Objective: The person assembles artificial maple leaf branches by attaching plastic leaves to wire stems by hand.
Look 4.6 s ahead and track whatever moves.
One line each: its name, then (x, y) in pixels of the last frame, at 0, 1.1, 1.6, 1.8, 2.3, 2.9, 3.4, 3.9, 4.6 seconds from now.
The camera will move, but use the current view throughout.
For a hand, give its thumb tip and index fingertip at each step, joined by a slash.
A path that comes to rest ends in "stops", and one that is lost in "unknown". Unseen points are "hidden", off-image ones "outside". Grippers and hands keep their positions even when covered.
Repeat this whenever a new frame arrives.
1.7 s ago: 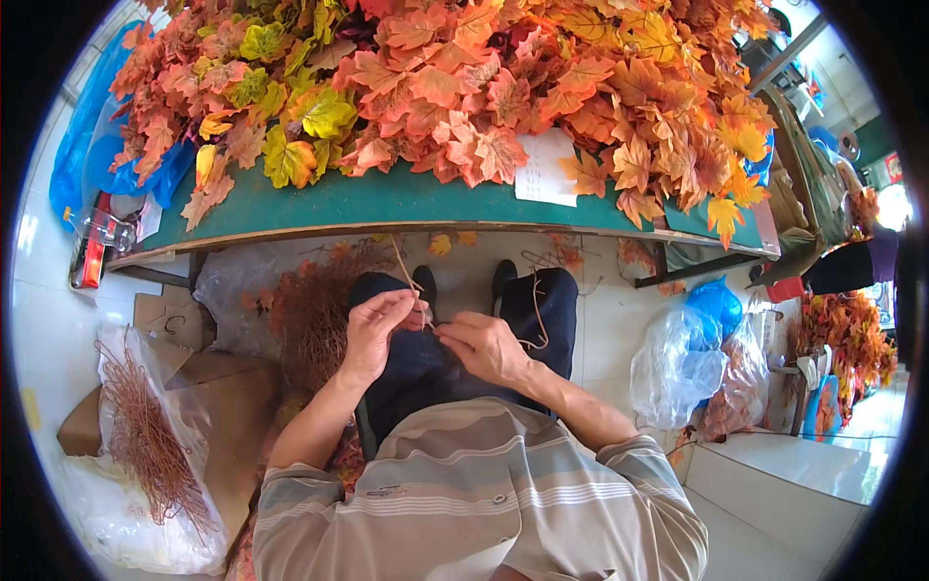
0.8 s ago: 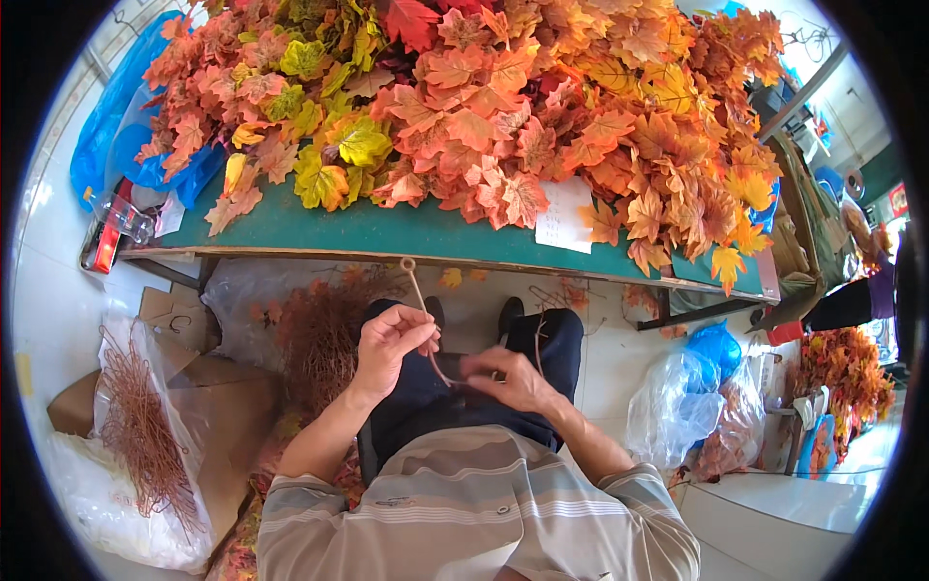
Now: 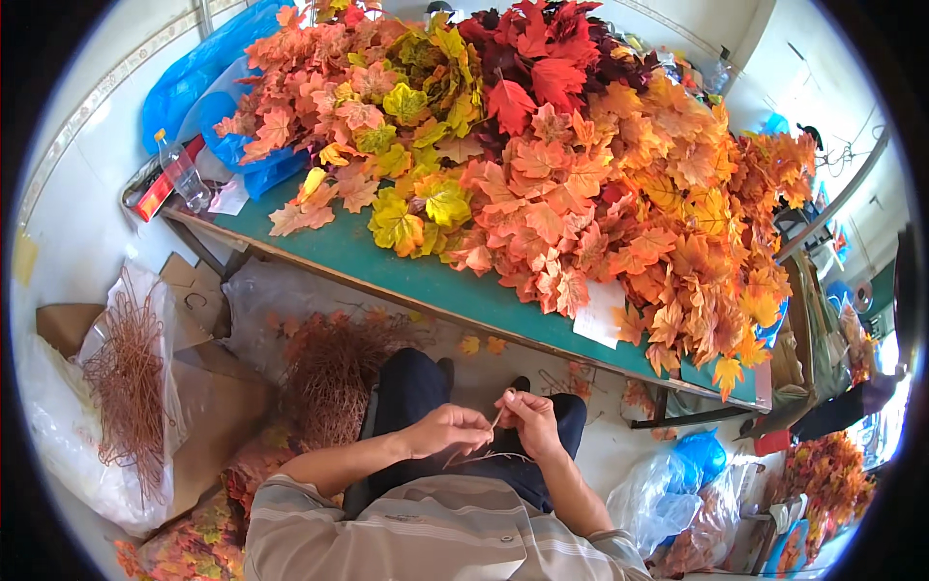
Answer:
brown wire stem with loop end: (486, 433) (455, 301) (458, 296) (458, 297) (458, 297) (472, 320) (513, 366) (506, 360) (518, 394)
salmon-orange maple leaf sprig: hidden (574, 176) (550, 166) (551, 165) (587, 155) (541, 292) (518, 392) (549, 395) (531, 410)
left hand: (484, 432)/(488, 437) (457, 262)/(461, 263) (460, 268)/(465, 269) unknown
right hand: (510, 392)/(501, 401) (596, 204)/(598, 197) (571, 177)/(574, 176) (573, 166)/(580, 166) (612, 127)/(617, 129) (576, 289)/(566, 272) (567, 359)/(554, 348) (548, 379)/(547, 371) (523, 408)/(528, 394)

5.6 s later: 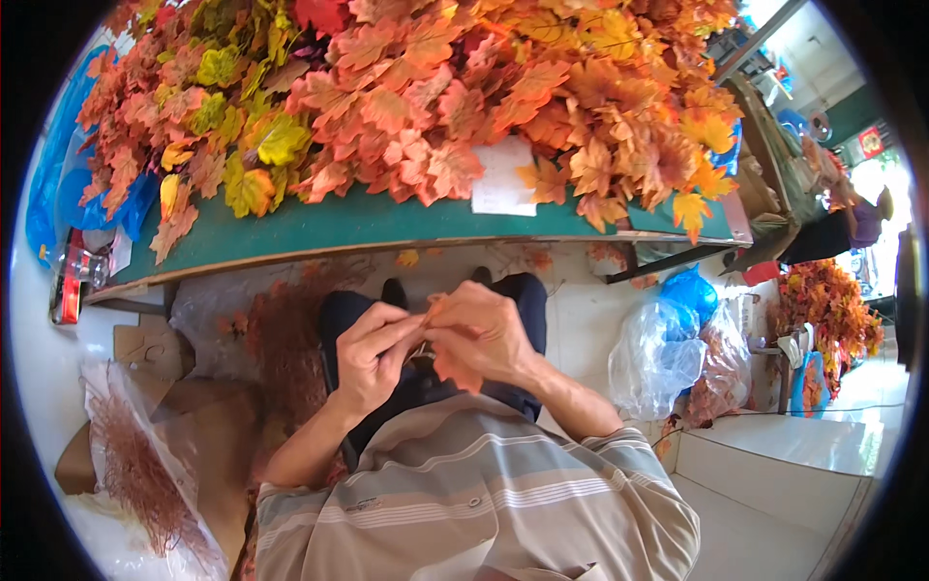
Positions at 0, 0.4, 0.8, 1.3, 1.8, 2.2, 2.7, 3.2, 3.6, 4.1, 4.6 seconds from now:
brown wire stem with loop end: (427, 331) (431, 320) (427, 311) (394, 323) (382, 325) (348, 317) (380, 294) (372, 293) (377, 300) (384, 313) (389, 315)
salmon-orange maple leaf sprig: (453, 349) (453, 343) (443, 336) (410, 334) (387, 323) (351, 320) (381, 310) (362, 297) (367, 301) (363, 313) (368, 326)
yellow-green maple leaf sprig: (282, 139) (282, 139) (282, 139) (282, 139) (268, 146) (247, 119) (419, 327) (437, 372) (423, 403) (426, 371) (428, 372)
left hand: (409, 329)/(419, 316) (418, 330)/(427, 307) (421, 331)/(422, 323) (390, 332)/(389, 328) (381, 331)/(389, 327) (348, 323)/(356, 319) (369, 306)/(372, 296) (364, 303)/(374, 298) (372, 304)/(380, 298) (377, 321)/(390, 314) (383, 332)/(394, 324)
right hand: (435, 332)/(435, 322) (438, 323)/(437, 315) (434, 302)/(433, 293) (380, 259)/(380, 247) (260, 142)/(266, 135) (256, 113)/(261, 104) (393, 308)/(401, 296) (420, 343)/(426, 332) (413, 382)/(418, 372) (411, 340)/(413, 330) (417, 341)/(418, 334)

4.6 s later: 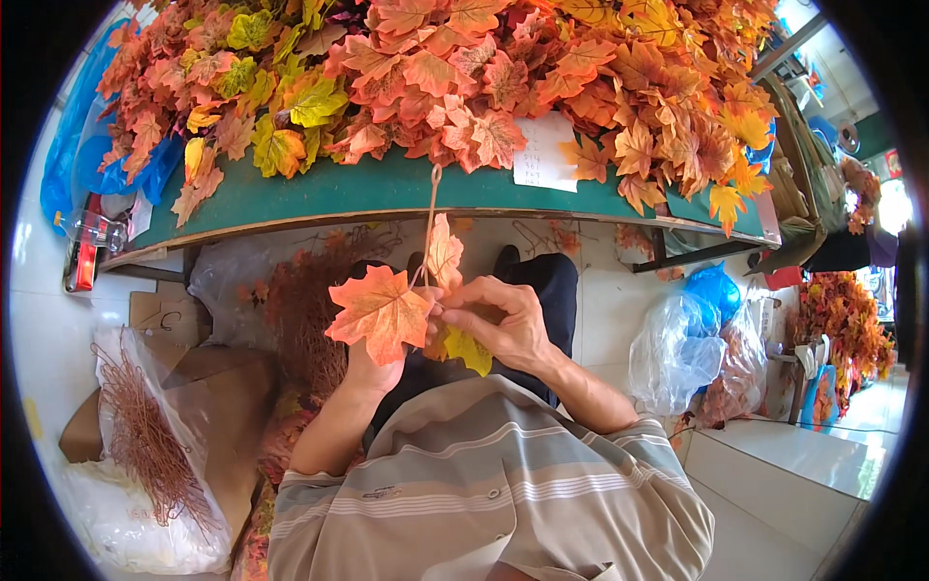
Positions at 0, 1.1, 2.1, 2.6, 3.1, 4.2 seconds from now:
brown wire stem with loop end: (425, 283) (441, 304) (414, 312) (418, 305) (458, 302) (442, 287)
salmon-orange maple leaf sprig: (402, 293) (421, 313) (387, 312) (398, 301) (451, 280) (445, 259)
yellow-green maple leaf sprig: (462, 346) (474, 364) (454, 366) (463, 359) (475, 334) (469, 295)
left hand: (417, 300)/(429, 294) (420, 316)/(437, 302) (402, 306)/(417, 298) (415, 310)/(431, 305) (434, 310)/(449, 315) (427, 295)/(437, 301)
right hand: (452, 312)/(454, 305) (455, 337)/(454, 324) (440, 331)/(441, 321) (443, 319)/(448, 317) (476, 289)/(474, 287) (720, 110)/(721, 111)

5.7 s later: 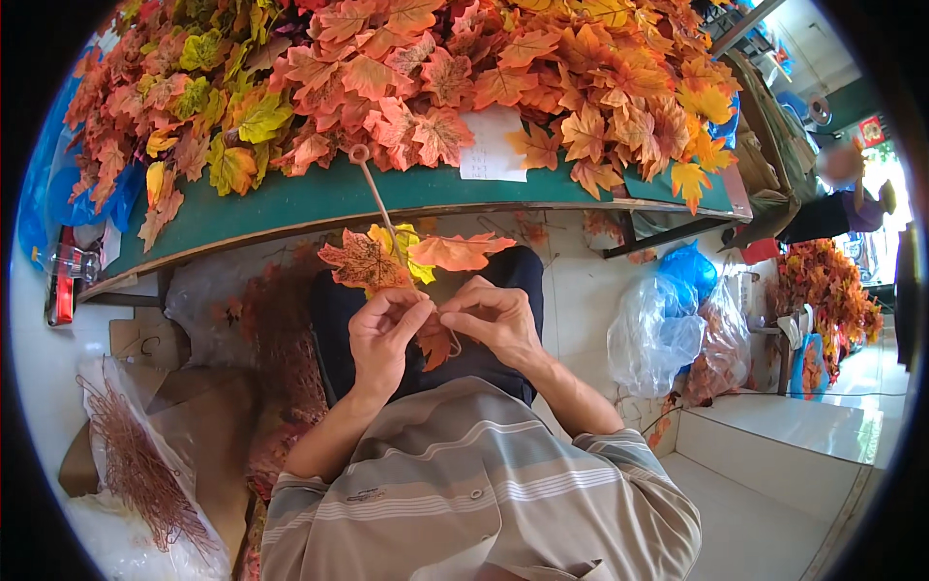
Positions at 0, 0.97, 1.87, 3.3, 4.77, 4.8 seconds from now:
brown wire stem with loop end: (411, 283) (410, 286) (403, 272) (399, 323) (383, 297) (387, 298)
salmon-orange maple leaf sprig: (411, 257) (416, 262) (379, 225) (419, 263) (355, 234) (361, 231)
yellow-green maple leaf sprig: (402, 250) (397, 254) (383, 273) (399, 306) (387, 257) (394, 256)
orange-red maple leaf sprig: (434, 340) (437, 340) (432, 321) (424, 309) hidden hidden
left hand: (423, 304)/(420, 297) (425, 309)/(420, 303) (406, 300)/(416, 304) (393, 321)/(401, 321) (376, 296)/(389, 293) (380, 296)/(393, 292)
right hand: (447, 317)/(444, 309) (443, 315)/(443, 310) (423, 273)/(427, 270) (434, 213)/(431, 196) (473, 296)/(475, 285) (468, 302)/(468, 290)

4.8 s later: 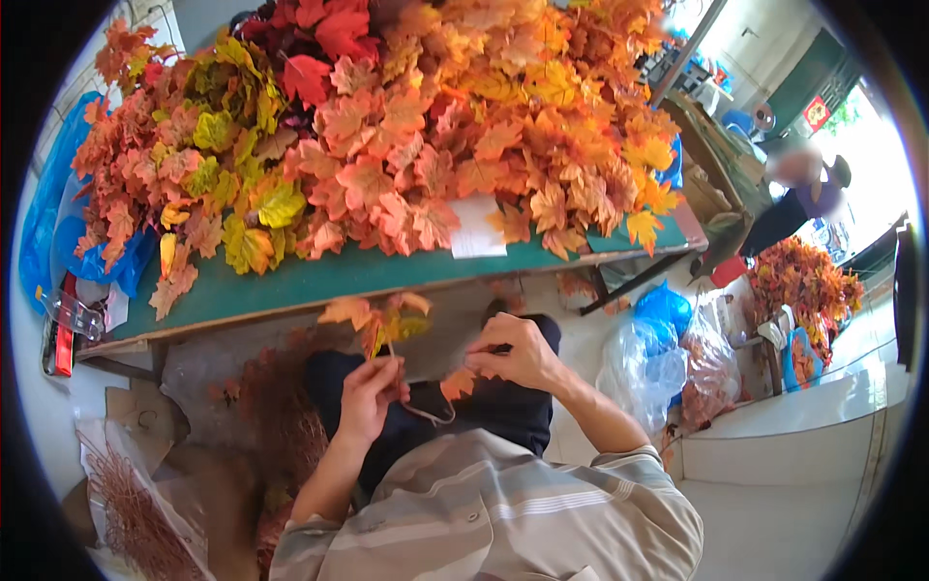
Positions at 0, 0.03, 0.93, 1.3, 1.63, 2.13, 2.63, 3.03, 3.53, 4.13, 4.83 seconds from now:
brown wire stem with loop end: (395, 363) (399, 364) (431, 365) (427, 374) (428, 370) (417, 383) (415, 368) (417, 368) (424, 369) (420, 365) (431, 362)
salmon-orange maple leaf sprig: (366, 309) (371, 306) (412, 310) (406, 323) (414, 319) (424, 336) (408, 325) (411, 321) (414, 314) (413, 313) (424, 298)
yellow-green maple leaf sprig: (395, 328) (402, 327) (415, 338) (413, 351) (431, 334) (433, 366) (428, 339) (427, 346) (432, 344) (430, 342) (442, 336)
coral-orange maple leaf sprig: (459, 382) (455, 383) (440, 391) (440, 408) (443, 391) (444, 393) (445, 377) (446, 369) (457, 367) (455, 366) (462, 346)
golden yellow maple leaf sprig: (553, 81) (553, 81) (553, 81) (553, 81) (553, 81) (553, 81) (551, 87) (570, 37) (603, 55) (647, 124) (472, 401)
left hand: (388, 363)/(399, 360) (393, 362)/(403, 358) (433, 374)/(439, 370) (425, 384)/(431, 377) (428, 389)/(427, 389) (409, 377)/(417, 381) (408, 367)/(417, 369) (409, 365)/(417, 365) (415, 366)/(425, 367) (413, 366)/(423, 364) (423, 369)/(431, 365)
right hand: (475, 353)/(475, 343) (470, 358)/(470, 349) (451, 387)/(452, 379) (442, 387)/(442, 378) (437, 369)/(437, 369) (585, 141)/(586, 136) (574, 85)/(578, 82) (600, 46)/(604, 45) (624, 50)/(630, 52) (666, 110)/(667, 112) (452, 378)/(453, 374)

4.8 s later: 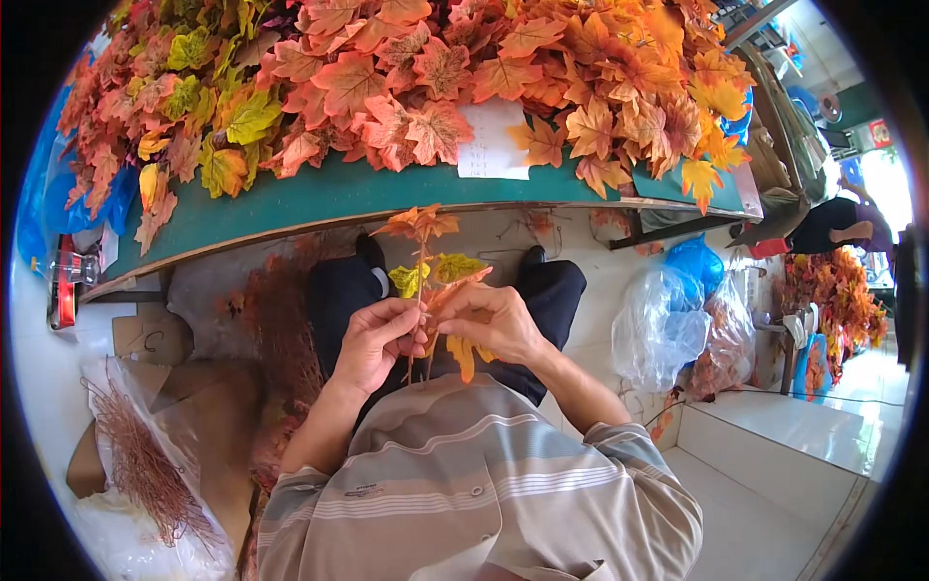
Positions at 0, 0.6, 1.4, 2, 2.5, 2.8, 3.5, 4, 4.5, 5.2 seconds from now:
brown wire stem with loop end: (420, 302) (425, 304) (421, 309) (423, 311) (421, 312) (421, 309) (405, 300) (383, 300) stops
salmon-orange maple leaf sprig: (418, 224) (414, 229) (427, 229) (428, 230) (414, 239) (397, 235) (393, 241) (366, 256) stops
yellow-green maple leaf sprig: (436, 272) (432, 273) (458, 269) (457, 277) (446, 270) (438, 262) (401, 280) (378, 282) (380, 267) (379, 266)
coral-orange maple leaf sprig: (459, 286) (457, 292) (469, 294) (470, 296) (460, 290) (439, 293) (441, 267) (412, 263) stops
golden yellow maple leaf sprig: (464, 349) (459, 358) (443, 365) (453, 363) (449, 357) (445, 344) (423, 312) (410, 308) stops
left hand: (408, 311)/(420, 306) (410, 314)/(423, 307) (410, 316)/(419, 310) (411, 321)/(421, 317) (410, 323)/(419, 315) (405, 333)/(420, 339) (398, 304)/(410, 307) (377, 301)/(386, 299) stops
right hand: (442, 325)/(444, 319) (438, 331)/(441, 326) (430, 337)/(427, 331) (428, 332)/(428, 328) (425, 322)/(422, 321) (430, 304)/(424, 305) (559, 16)/(558, 10) outside outside outside

